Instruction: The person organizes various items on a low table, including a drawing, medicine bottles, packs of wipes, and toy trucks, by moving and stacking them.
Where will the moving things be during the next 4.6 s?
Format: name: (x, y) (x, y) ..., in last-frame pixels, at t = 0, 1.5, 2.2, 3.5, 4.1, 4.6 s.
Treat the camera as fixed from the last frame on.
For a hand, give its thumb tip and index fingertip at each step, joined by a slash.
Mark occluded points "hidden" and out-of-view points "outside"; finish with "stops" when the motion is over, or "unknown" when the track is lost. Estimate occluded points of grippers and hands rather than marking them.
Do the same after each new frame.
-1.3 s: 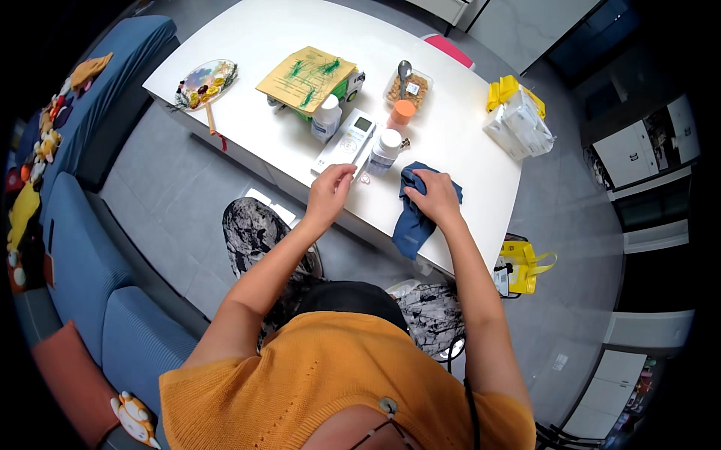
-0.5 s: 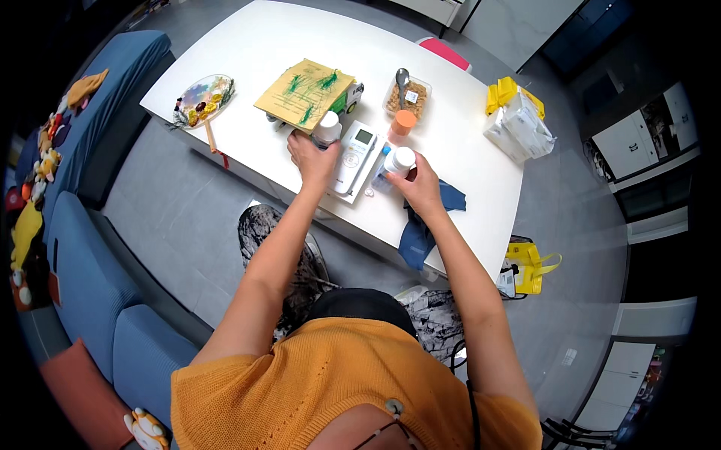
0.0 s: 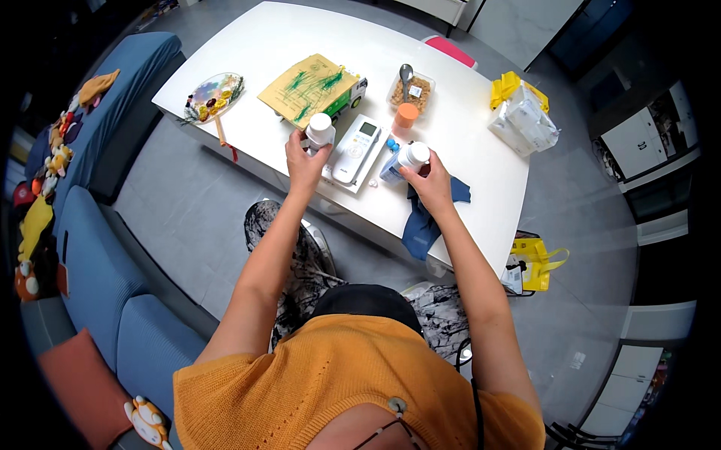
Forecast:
white medicine bottle: (319, 133) (297, 159) (412, 126) (504, 134) stops
white medicine bottle: (407, 161) (412, 171) (467, 160) (518, 148) stops
left hand: (329, 147)/(304, 130) (302, 170)/(290, 146) (403, 147)/(396, 111) (486, 151)/(485, 136) (480, 152)/(479, 141) (405, 164)/(409, 151)
right hand: (401, 169)/(417, 148) (406, 175)/(422, 154) (454, 165)/(471, 150) (501, 165)/(516, 155) (503, 168)/(518, 160) (467, 173)/(470, 162)

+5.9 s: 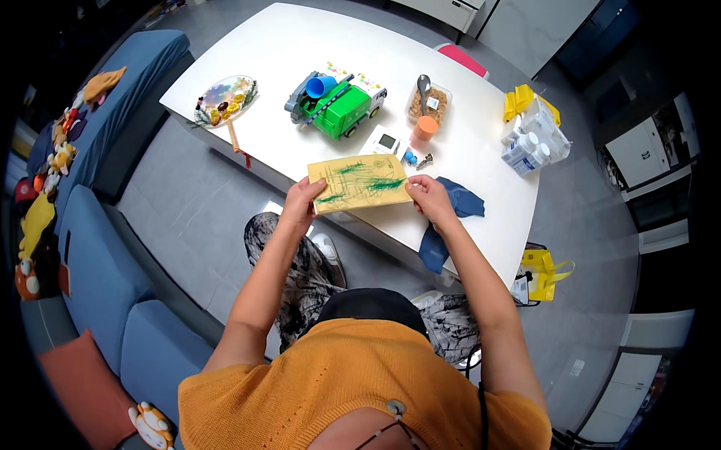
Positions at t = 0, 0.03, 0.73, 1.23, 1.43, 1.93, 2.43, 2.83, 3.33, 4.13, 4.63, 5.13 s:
yellow paper with green drawing: (359, 182) (359, 184) (372, 163) (379, 148) (379, 149) (366, 126) (405, 145) (427, 172) (433, 175) (451, 193) (478, 214) (495, 202)
white remote control: (384, 145) (384, 145) hidden hidden hidden (404, 172) (488, 183) (516, 191) (519, 174) stops
flat white box: (373, 144) (373, 144) (367, 173) (363, 192) (366, 193) (397, 182) (476, 191) (507, 198) (510, 187) (511, 181) stops
left hand: (323, 180)/(326, 176) (323, 183)/(327, 178) (331, 169)/(341, 162) (340, 150)/(353, 146) (339, 152)/(353, 147) (326, 151)/(343, 141) (359, 159)/(375, 152) (380, 175)/(395, 171) (387, 179)/(399, 174) (415, 186)/(422, 182) (442, 197)/(442, 192) (461, 185)/(463, 189)
right hand: (406, 185)/(406, 185) (405, 187)/(406, 187) (399, 180)/(396, 176) (390, 186)/(387, 173) (388, 182)/(389, 174) (410, 188)/(415, 177) (481, 201)/(486, 192) (502, 203)/(510, 202) (499, 189)/(501, 186) (495, 202)/(478, 202) (496, 228)/(495, 228) (508, 229)/(503, 230)

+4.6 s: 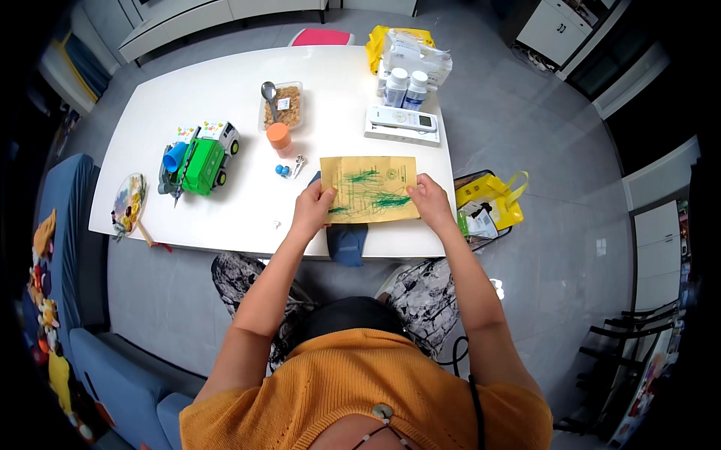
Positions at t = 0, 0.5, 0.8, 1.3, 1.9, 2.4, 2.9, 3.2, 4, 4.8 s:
yellow paper with green drawing: (370, 189) (379, 168) (415, 171) (419, 176) (419, 170) (403, 130) stops
white remote control: (403, 119) (403, 119) (403, 119) (403, 121) (392, 123) (365, 107) (395, 117) stops
left hand: (332, 189)/(333, 182) (344, 167)/(350, 170) (352, 146)/(355, 151) (376, 133)/(368, 106) (362, 136)/(357, 115) (342, 130)/(332, 110) (371, 133)/(366, 111) (360, 135)/(354, 115) (274, 210)/(275, 203) (288, 219)/(283, 212)
right hand: (408, 188)/(409, 186) (424, 181)/(419, 184) (449, 184)/(445, 184) (456, 192)/(453, 192) (458, 184)/(454, 182) (443, 147)/(442, 142) (443, 150)/(448, 147) (446, 152)/(448, 151) (348, 156)/(347, 152) (301, 175)/(306, 166)

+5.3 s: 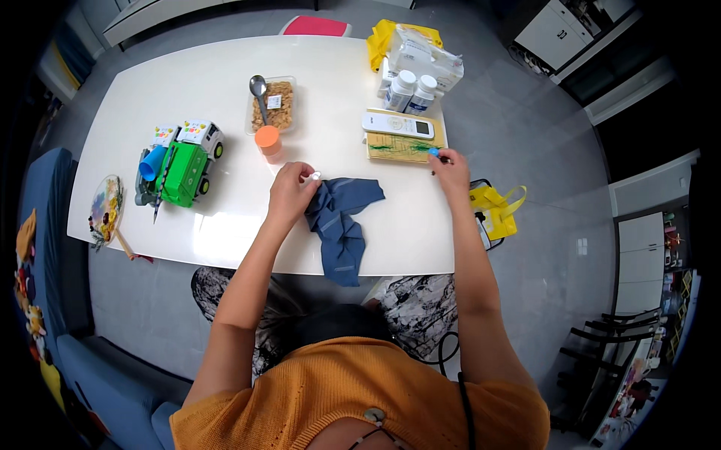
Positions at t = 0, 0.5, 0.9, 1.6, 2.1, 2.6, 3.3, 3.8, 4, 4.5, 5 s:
keys with blue charm: (436, 153) (449, 128) (442, 127) (433, 126) (438, 125) (441, 112) (437, 107) (433, 109) stops
small white trinket: (314, 177) (380, 142) stops
left hand: (317, 181)/(310, 175) (373, 149)/(370, 141) (374, 150)/(371, 142) (373, 145)/(371, 139) (369, 143)/(367, 136) (362, 145)/(362, 138) (361, 144)/(361, 139) (360, 143)/(361, 138) (360, 143)/(360, 139) (354, 150)/(354, 146) (315, 185)/(316, 178)
right hand: (428, 157)/(435, 154) (440, 134)/(445, 129) (439, 135)/(443, 123) (435, 128)/(434, 116) (432, 138)/(433, 121) (429, 124)/(436, 112) (438, 110)/(436, 107) (439, 116)/(437, 106) (436, 121)/(432, 114) (441, 132)/(442, 124) (436, 171)/(441, 160)

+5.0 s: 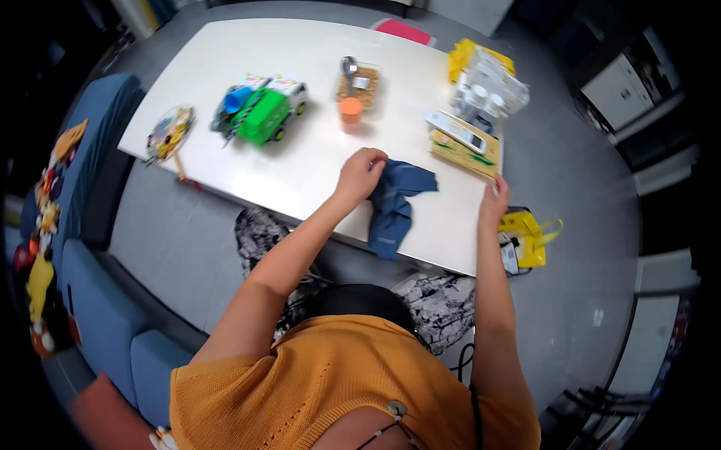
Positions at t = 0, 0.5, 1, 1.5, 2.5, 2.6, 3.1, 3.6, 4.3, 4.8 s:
orange-capped bottle: (350, 114) (350, 114) (350, 114) (354, 118) (385, 122) (391, 120) (413, 99) (438, 97) (449, 99) (449, 99)
left hand: (380, 162)/(382, 157) (304, 178)/(306, 172) (293, 174)/(295, 169) (324, 171)/(327, 166) (384, 145)/(375, 121) (389, 139)/(380, 115) (408, 117)/(402, 100) (428, 106)/(427, 101) (417, 110)/(417, 107) (317, 161)/(320, 155)
right hand: (487, 184)/(493, 175) (437, 164)/(436, 158) (405, 147)/(407, 135) (356, 126)/(360, 106) (416, 142)/(419, 124) (436, 162)/(437, 150) (480, 177)/(481, 171) (493, 174)/(496, 168) (495, 171)/(499, 165) (472, 189)/(482, 182)

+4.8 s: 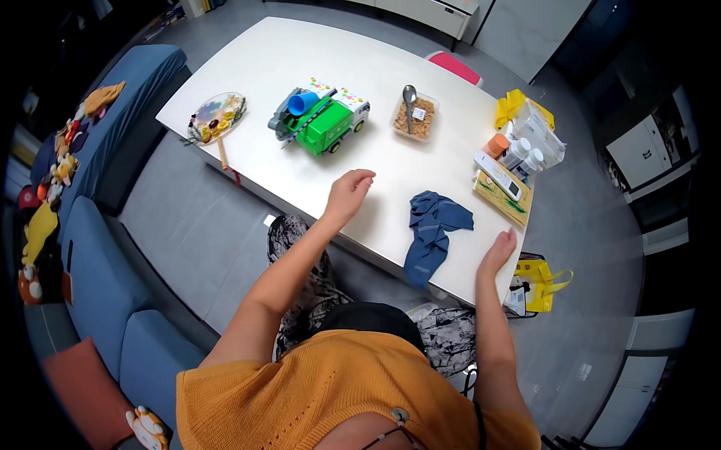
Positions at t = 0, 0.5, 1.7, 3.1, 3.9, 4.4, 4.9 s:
green toy truck: (333, 124) (333, 124) (336, 124) (482, 216) (506, 247) stops
gray toy truck with blue cup: (299, 108) (299, 108) (310, 114) (444, 194) (473, 224) (475, 222) (478, 215)
blue patterned pencil: (308, 124) (308, 124) (319, 132) (466, 236) (492, 262) stops
left hand: (369, 180)/(372, 175) (298, 156)/(296, 148) (305, 118)/(296, 105) (437, 213)/(441, 191) (471, 243)/(463, 216) (473, 229)/(465, 205) (473, 215)/(472, 202)
right hand: (500, 233)/(509, 227) (401, 214)/(412, 190) (321, 123)/(352, 131) (469, 224)/(480, 209) (497, 255)/(502, 246) (498, 257)/(505, 251) (495, 266)/(527, 248)

